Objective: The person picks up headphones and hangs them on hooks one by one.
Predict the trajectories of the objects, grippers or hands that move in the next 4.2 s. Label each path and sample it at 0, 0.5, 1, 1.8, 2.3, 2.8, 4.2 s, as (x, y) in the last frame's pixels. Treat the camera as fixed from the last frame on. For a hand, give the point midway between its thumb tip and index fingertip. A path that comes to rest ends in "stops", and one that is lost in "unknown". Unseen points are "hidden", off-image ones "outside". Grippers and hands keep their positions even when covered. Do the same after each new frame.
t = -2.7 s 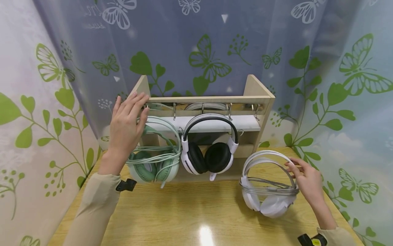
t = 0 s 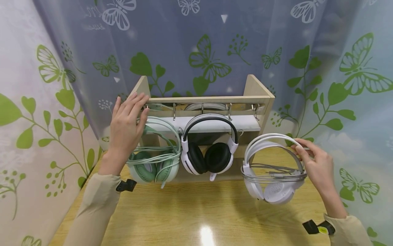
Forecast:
white headphones with gray cord: (274, 171) (274, 167) (273, 162) (275, 155) (274, 151) (271, 147) hidden
right hand: (289, 142) (289, 139) (289, 134) (293, 127) (291, 123) (286, 121) unknown

